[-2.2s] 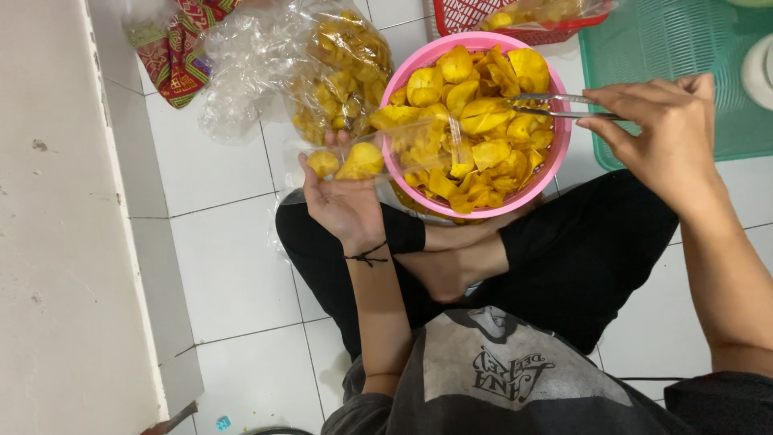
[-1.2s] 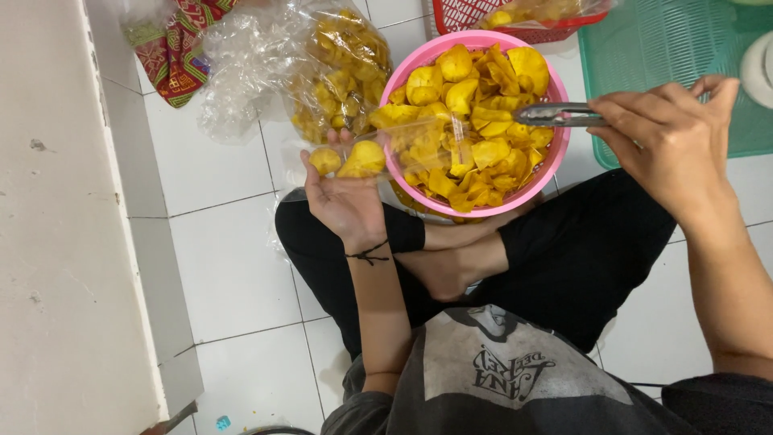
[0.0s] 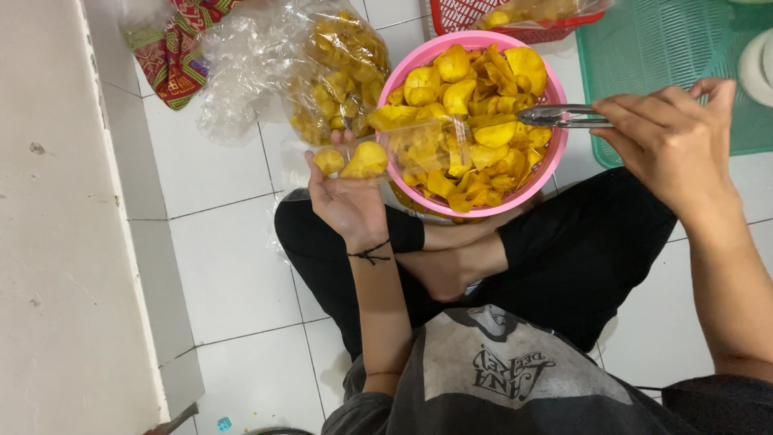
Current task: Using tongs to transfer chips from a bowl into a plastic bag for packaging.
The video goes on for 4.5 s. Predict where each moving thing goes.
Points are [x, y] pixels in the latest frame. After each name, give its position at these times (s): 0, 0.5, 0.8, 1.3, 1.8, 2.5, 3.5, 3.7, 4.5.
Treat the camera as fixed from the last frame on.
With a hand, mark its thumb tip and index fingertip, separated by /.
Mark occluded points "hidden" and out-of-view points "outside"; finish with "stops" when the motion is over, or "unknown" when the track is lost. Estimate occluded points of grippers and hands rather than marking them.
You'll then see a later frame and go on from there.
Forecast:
metal tongs: [588, 116] [579, 122] [597, 113] [568, 89] [584, 93] [575, 89] [580, 118] [579, 115] [591, 113]
pointed yellow chip: hidden [493, 135] [493, 135] [493, 135] [496, 129] [492, 131] [491, 117] [491, 121] [502, 108]
right hand: [604, 119]/[604, 101] [598, 122]/[587, 100] [619, 130]/[614, 93] [589, 103]/[578, 68] [615, 96]/[610, 70] [593, 103]/[589, 66] [599, 121]/[591, 102] [597, 116]/[591, 96] [606, 107]/[607, 101]

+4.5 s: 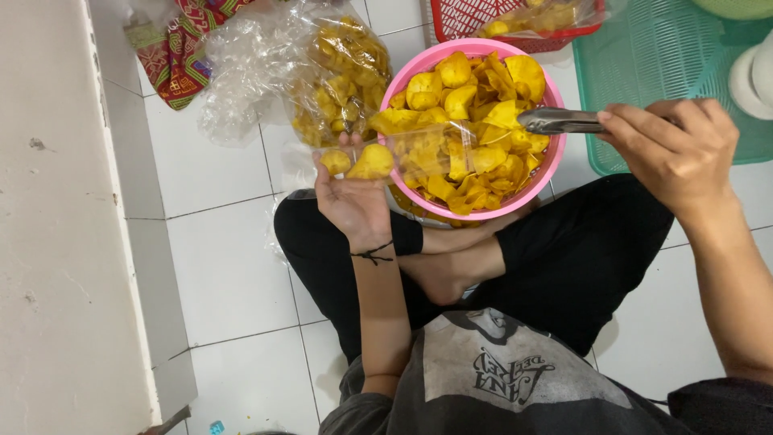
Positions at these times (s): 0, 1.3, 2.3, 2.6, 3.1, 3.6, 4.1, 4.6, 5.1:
metal tongs: [592, 122] [593, 148] [533, 172] [536, 166] [533, 170] [524, 184] [532, 174] [518, 187] [517, 187]
small clear plastic bag: [380, 156] [410, 154] [454, 156] [455, 151] [451, 155] [454, 166] [452, 163] stops
pointed yellow chip: [505, 115] [493, 135] [447, 155] [451, 152] [444, 152] [439, 169] [433, 164] [425, 168] [423, 163]
left hand: [322, 168]/[319, 145] [345, 165]/[343, 145] [429, 155]/[395, 129] [379, 151]/[392, 117] [404, 153]/[353, 133] [406, 152]/[370, 139] [407, 153]/[360, 129] [375, 152]/[365, 121] [387, 150]/[367, 119]
right hand: [607, 117]/[608, 111] [620, 141]/[621, 139] [555, 171]/[549, 162] [560, 170]/[557, 161] [546, 176]/[547, 165] [553, 181]/[543, 174] [557, 174]/[546, 164] [541, 184]/[533, 177] [538, 187]/[530, 179]

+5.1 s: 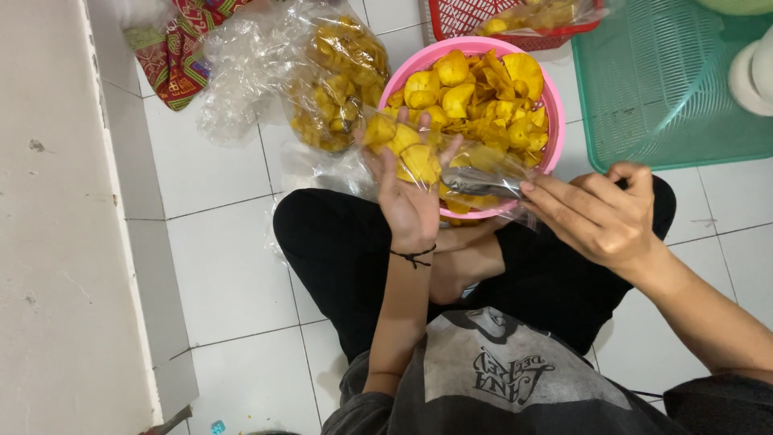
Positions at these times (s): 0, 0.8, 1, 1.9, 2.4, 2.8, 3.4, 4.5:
metal tongs: [513, 186] [532, 170] [551, 166] [613, 120] [525, 76] [537, 82] [562, 110] [553, 171]
small clear plastic bag: [444, 166] [448, 160] [438, 159] [406, 158] [385, 163] [382, 164] [385, 162] [429, 162]
pointed yellow chip: [419, 163] [430, 157] [438, 156] hidden hidden hidden hidden hidden
round yellow chip: [457, 100] [457, 100] [457, 100] [457, 100] [457, 100] [457, 100] [482, 102] [465, 159]
left hand: [383, 150]/[363, 119] [390, 153]/[356, 130] [375, 153]/[341, 137] [342, 153]/[347, 128] [325, 161]/[310, 153] [324, 162]/[315, 149] [329, 160]/[315, 155] [362, 157]/[342, 138]
right hand: [534, 187]/[527, 178] [542, 177]/[546, 164] [561, 170]/[569, 152] [620, 135]/[638, 98] [533, 82]/[531, 51] [547, 83]/[541, 60] [573, 108]/[576, 91] [570, 168]/[572, 165]

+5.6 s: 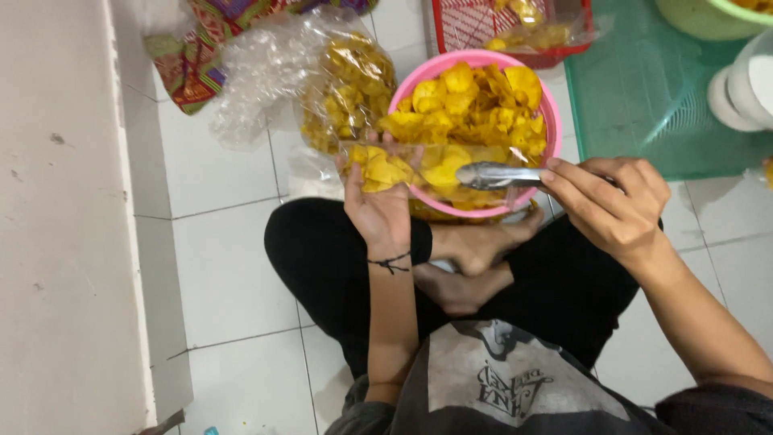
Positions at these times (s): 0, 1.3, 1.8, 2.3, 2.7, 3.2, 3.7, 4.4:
metal tongs: [531, 176] [547, 170] [528, 178] [530, 175] [534, 189] [530, 189] [533, 183] [522, 189]
small clear plastic bag: [429, 170] [445, 164] [444, 162] [442, 162] [437, 165] [447, 171] [452, 165] [459, 162]
left hand: [359, 164]/[344, 149] [376, 148]/[359, 130] [378, 148]/[355, 128] [378, 149]/[350, 127] [381, 156]/[348, 124] [391, 159]/[358, 124] [404, 156]/[371, 124] [411, 157]/[379, 128]
right hand: [558, 169]/[549, 167] [569, 168]/[564, 163] [541, 182]/[547, 171] [546, 188]/[545, 161] [565, 203]/[554, 185] [558, 203]/[546, 189] [553, 205]/[550, 173] [548, 200]/[553, 184]

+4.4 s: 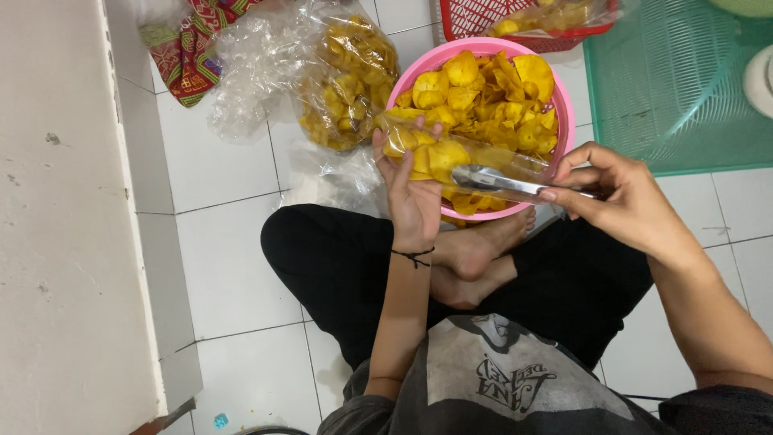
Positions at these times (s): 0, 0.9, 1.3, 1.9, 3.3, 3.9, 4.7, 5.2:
metal tongs: [525, 187] [623, 102] [601, 106] [618, 107] [544, 166] [555, 159] [556, 172] [562, 161]
small clear plastic bag: [461, 160] [442, 151] [442, 152] [439, 153] [453, 160] [457, 151] [427, 134] [427, 135]
large oval yellow chip: [533, 76] [533, 76] [537, 75] [539, 76] [446, 162] [423, 156] [393, 148] [395, 148]
left hand: [412, 156]/[380, 127] [373, 158]/[354, 143] [373, 160]/[353, 143] [372, 163]/[350, 148] [400, 160]/[369, 133] [388, 159]/[367, 135] [361, 161]/[340, 142] [363, 161]/[341, 141]
right hand: [552, 198]/[557, 181] [641, 118]/[668, 89] [609, 117]/[626, 95] [643, 121]/[650, 101] [575, 173]/[572, 146] [593, 168]/[602, 139] [573, 182]/[567, 160] [591, 170]/[570, 151]

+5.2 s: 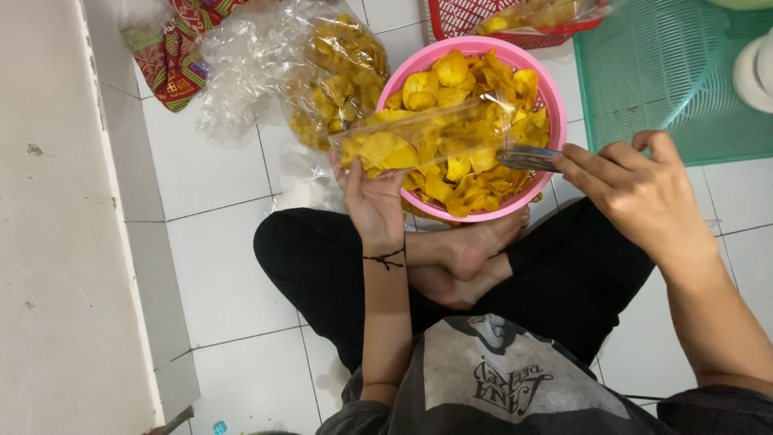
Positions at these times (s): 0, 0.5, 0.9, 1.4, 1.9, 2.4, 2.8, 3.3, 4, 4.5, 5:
metal tongs: [556, 161] [549, 157] [625, 138] [609, 149] [572, 146] [543, 149] [582, 133] [579, 155] [560, 157] [587, 151] [641, 142]
small clear plastic bag: [420, 137] [420, 135] [422, 136] [427, 140] [444, 147] [458, 152] [442, 138] [433, 137] [435, 138] [427, 140] [427, 139]
large oval yellow chip: [389, 151] [389, 151] [389, 150] [395, 152] [410, 155] [430, 157] [404, 149] [392, 151] [397, 154] [387, 155] [390, 153]
small yellow chip: [483, 158] [481, 158] [535, 118] [510, 128] [476, 139] [459, 140] [437, 140] [428, 141] stops
small yellow chip: hidden hidden hidden hidden hidden hidden hidden [492, 155] [486, 155] [495, 145] [538, 121]
left hand: [357, 164]/[335, 144] [357, 164]/[336, 144] [358, 164]/[337, 144] [363, 165]/[343, 143] [380, 164]/[358, 137] [397, 161]/[376, 130] [378, 162]/[357, 136] [369, 164]/[349, 142] stops
right hand: [585, 169]/[564, 151] [576, 165]/[556, 150] [660, 146]/[652, 136] [647, 149]/[638, 146] [599, 139]/[589, 143] [570, 143]/[552, 146] [602, 129]/[605, 128] [602, 158]/[590, 146] [575, 162]/[557, 147] [607, 155]/[601, 149] [673, 155]/[677, 145]

